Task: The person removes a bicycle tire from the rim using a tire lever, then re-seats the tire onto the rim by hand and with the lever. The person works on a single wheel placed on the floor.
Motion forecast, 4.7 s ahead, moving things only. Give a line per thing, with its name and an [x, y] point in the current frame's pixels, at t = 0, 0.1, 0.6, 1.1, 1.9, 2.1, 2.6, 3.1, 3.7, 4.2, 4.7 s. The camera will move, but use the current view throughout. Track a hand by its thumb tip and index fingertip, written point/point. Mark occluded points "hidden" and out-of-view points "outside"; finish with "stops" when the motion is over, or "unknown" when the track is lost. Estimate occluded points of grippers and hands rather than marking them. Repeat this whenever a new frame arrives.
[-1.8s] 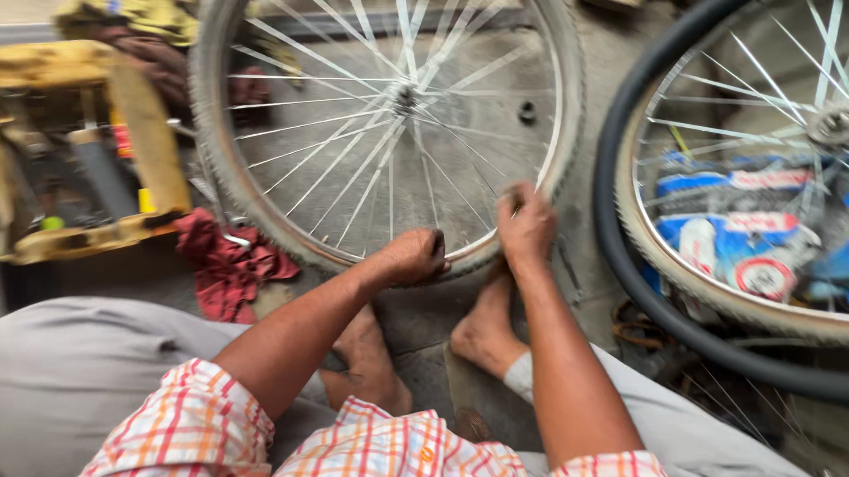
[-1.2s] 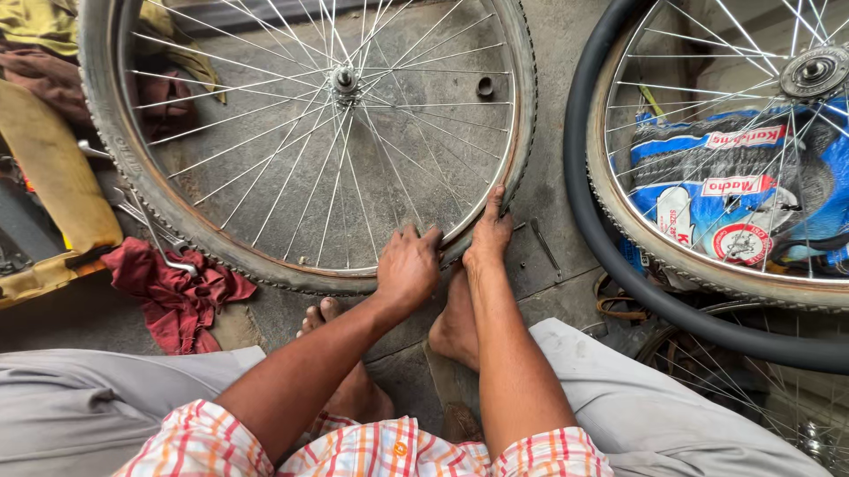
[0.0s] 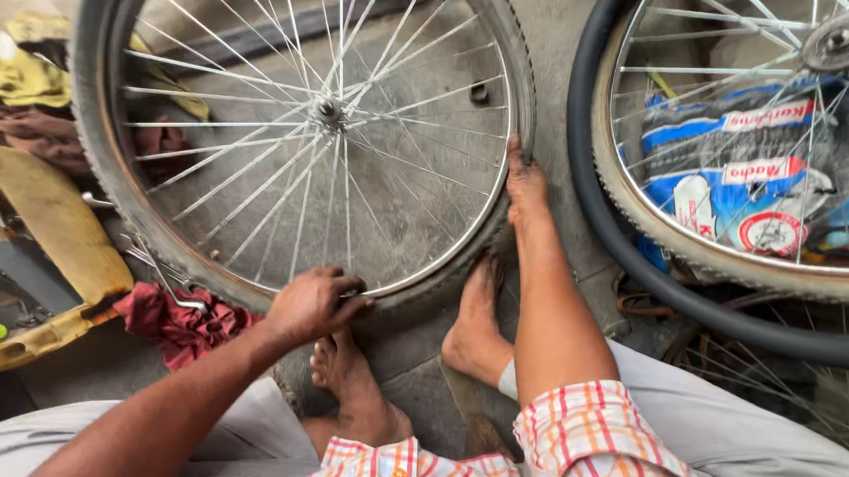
spoked bicycle wheel with gray knobby tire: [328, 114] [321, 124] [316, 124] [324, 112] [325, 128] [339, 134] [337, 137] [331, 124] [334, 116] [332, 121] [319, 130]
left hand: [364, 307]/[357, 294] [356, 308]/[345, 298] [292, 289]/[275, 280] [233, 247]/[208, 243] [205, 215]/[180, 212] [208, 210]/[184, 207] [185, 191]/[170, 171] [205, 184]/[172, 134] [403, 253]/[404, 222] [453, 254]/[452, 212] [487, 243]/[470, 221]
right hand: [515, 143]/[514, 167] [511, 152]/[504, 168] [499, 113]/[515, 130] [484, 105]/[528, 119] [482, 120]/[524, 118] [494, 97]/[531, 117] [502, 146]/[527, 159] [455, 231]/[461, 195] [472, 177]/[494, 163] [488, 162]/[513, 174] [500, 182]/[498, 178]

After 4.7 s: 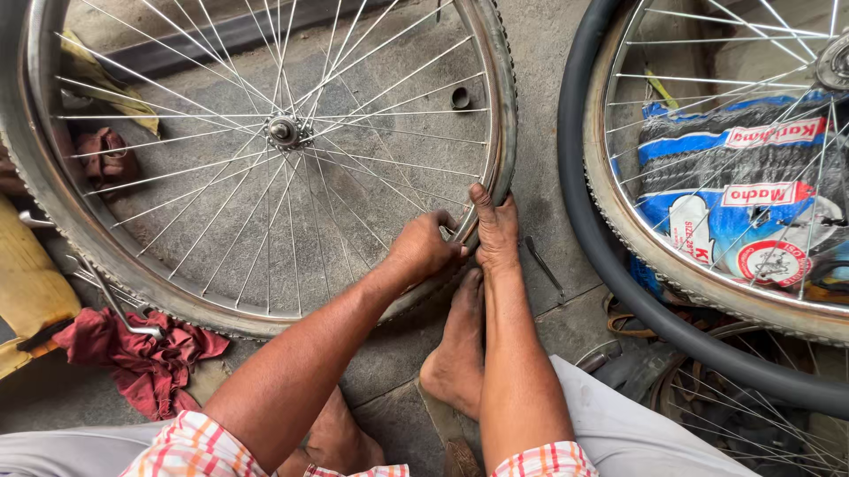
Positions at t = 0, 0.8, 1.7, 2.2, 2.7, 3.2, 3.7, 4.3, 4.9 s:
spoked bicycle wheel with gray knobby tire: [281, 131] [296, 131] [279, 127] [276, 128] [288, 121] [272, 111] [275, 114] [286, 104] [288, 108]
left hand: [464, 255]/[449, 229] [412, 275]/[399, 246] [443, 270]/[426, 265] [446, 267]/[424, 258] [438, 271]/[420, 254] [333, 311]/[321, 298] [117, 260]/[74, 247] [213, 281]/[212, 280] [210, 287]/[213, 287]
right hand: [478, 191]/[480, 184] [482, 177]/[497, 191] [504, 183]/[475, 195] [497, 193]/[472, 193] [469, 222]/[481, 211] [408, 244]/[397, 234] [238, 280]/[227, 280] [216, 276]/[210, 274] [235, 276]/[214, 269]

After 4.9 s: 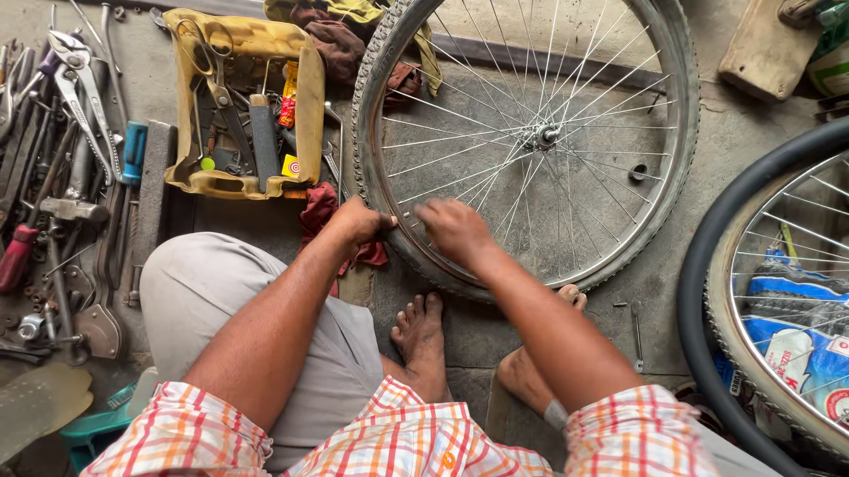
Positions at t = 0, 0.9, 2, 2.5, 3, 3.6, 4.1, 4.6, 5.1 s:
spoked bicycle wheel with gray knobby tire: [541, 136] [542, 139] [550, 135] [552, 143] [546, 146] [541, 137] [506, 129] [525, 144] [533, 147]
metal tire lever: [637, 335] [637, 335] [637, 335] [637, 335] [637, 335] [637, 335] [600, 321] [563, 307] [523, 292]
left hand: [394, 221]/[388, 221] [393, 219]/[388, 222] [402, 228]/[384, 200] [400, 232]/[374, 206] [399, 234]/[383, 212] [436, 268]/[424, 262] [475, 281]/[481, 275] [487, 301]/[489, 284] [488, 289]/[492, 287]
right hand: [426, 224]/[414, 211] [384, 248]/[414, 210] [404, 239]/[425, 198] [414, 232]/[432, 200] [425, 240]/[437, 199] [490, 299]/[490, 275] [578, 269]/[581, 267] [629, 324]/[647, 320] [542, 290]/[544, 293]

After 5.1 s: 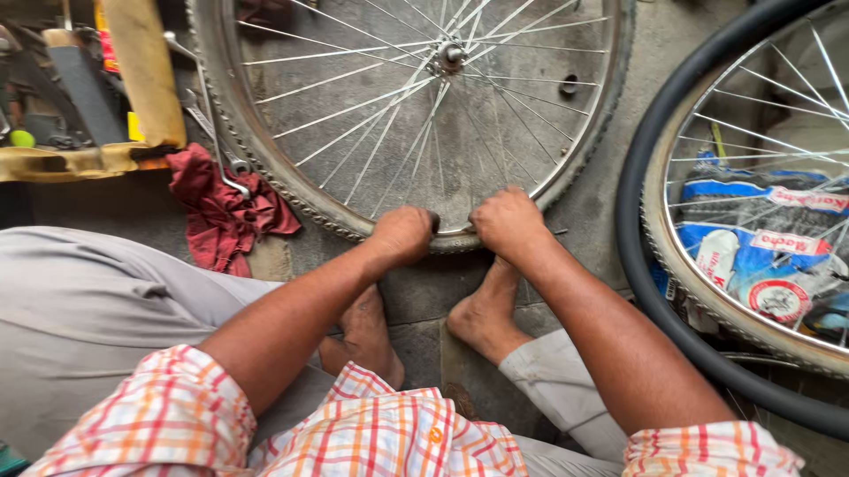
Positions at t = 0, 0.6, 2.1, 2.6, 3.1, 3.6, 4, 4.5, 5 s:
spoked bicycle wheel with gray knobby tire: [447, 58] [457, 54] [460, 59] [461, 60] [453, 59] [456, 61] stops
metal tire lever: [458, 232] [465, 259] [462, 238] [453, 262] [473, 260] [484, 253] [439, 272] [460, 237] [453, 259]
left hand: [423, 234]/[428, 231] [431, 235]/[430, 230] [423, 233]/[422, 218] [421, 225]/[419, 223] [437, 234]/[441, 226] [439, 229]/[441, 229] [434, 231]/[432, 228] [421, 236]/[421, 225] [427, 226]/[426, 229]
right hand: [480, 225]/[483, 227] [458, 282]/[465, 274] [485, 234]/[483, 235] [449, 288]/[461, 268] [472, 270]/[473, 272] [477, 264]/[476, 271] [441, 280]/[442, 278] [479, 227]/[478, 228] [456, 285]/[470, 265]

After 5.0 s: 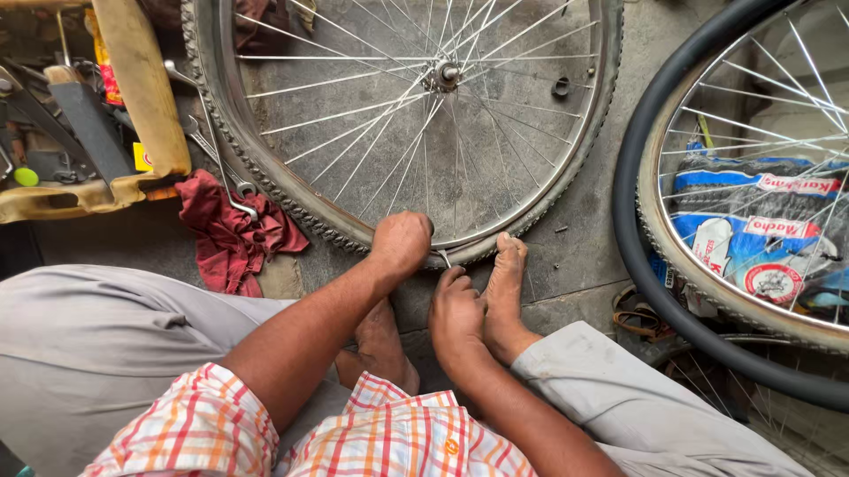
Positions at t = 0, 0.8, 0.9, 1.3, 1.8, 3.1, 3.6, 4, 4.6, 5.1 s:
metal tire lever: [447, 262] [484, 264] [483, 264] [476, 266] [475, 268] hidden [453, 276] [444, 277] [473, 264] [476, 267]
left hand: [419, 233]/[418, 236] [467, 248]/[464, 249] [458, 252]/[458, 251] [431, 244]/[431, 239] [425, 237]/[424, 235] [417, 239]/[414, 235] [420, 237]/[418, 238] [419, 240]/[418, 239] [410, 197]/[421, 188] [223, 71]/[160, 50]
right hand: [452, 290]/[464, 269] [494, 255]/[491, 256] [489, 259]/[487, 261] [463, 281]/[459, 290] [455, 283]/[450, 286] [454, 291]/[456, 265] [454, 312]/[465, 278] [440, 298]/[446, 296] [456, 283]/[453, 281] [485, 274]/[482, 266]

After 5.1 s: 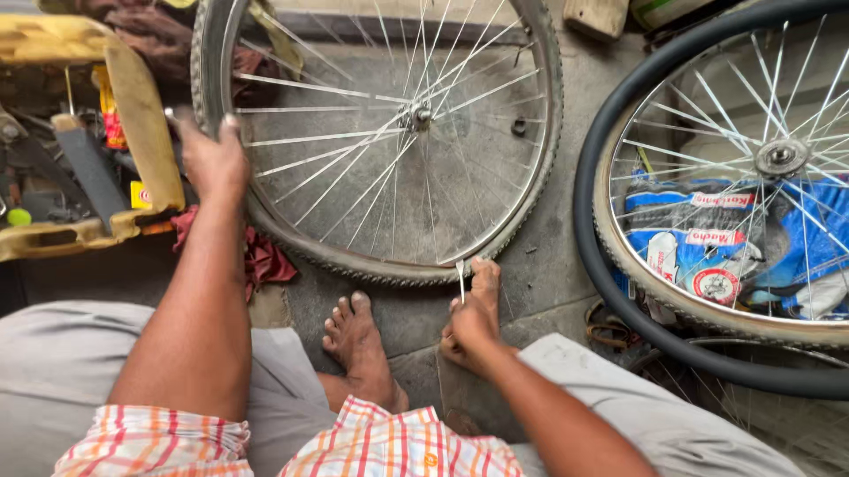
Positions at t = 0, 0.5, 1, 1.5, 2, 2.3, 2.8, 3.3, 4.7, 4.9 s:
spoked bicycle wheel with gray knobby tire: [415, 118] [430, 119] [421, 116] [416, 122] [426, 114] [588, 202] [674, 423] [706, 396] [662, 456] [620, 394]
metal tire lever: [462, 284] [467, 293] [438, 310] [390, 342] stops
left hand: [229, 112]/[172, 94] [224, 102]/[214, 105] [216, 102]/[211, 109] [212, 70]/[185, 71] [202, 8]/[202, 24] [381, 33]/[354, 17] outside/[750, 201] [827, 185]/outside unknown
right hand: [470, 291]/[466, 284] [455, 307]/[449, 314] [430, 328]/[423, 330] [422, 298]/[431, 286] [475, 240]/[480, 230] [706, 65]/outside outside outside outside outside

